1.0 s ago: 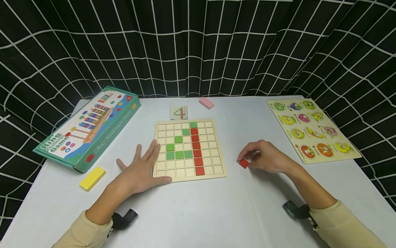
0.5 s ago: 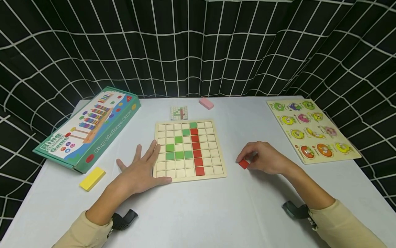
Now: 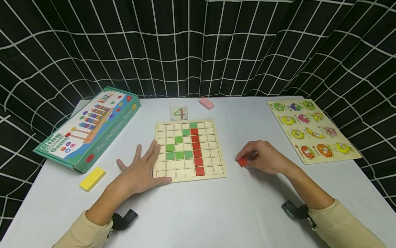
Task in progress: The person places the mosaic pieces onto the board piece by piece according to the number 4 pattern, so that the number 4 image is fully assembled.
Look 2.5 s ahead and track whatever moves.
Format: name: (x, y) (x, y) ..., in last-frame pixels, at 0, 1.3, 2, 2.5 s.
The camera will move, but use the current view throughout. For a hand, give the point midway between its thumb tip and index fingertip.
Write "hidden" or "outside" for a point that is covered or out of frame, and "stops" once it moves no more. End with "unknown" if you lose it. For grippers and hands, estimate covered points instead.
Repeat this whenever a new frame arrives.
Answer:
red square mosaic tile: (243, 162) (219, 152) (209, 152) (207, 152)
right hand: (246, 163) (222, 154) (213, 154) (211, 154)

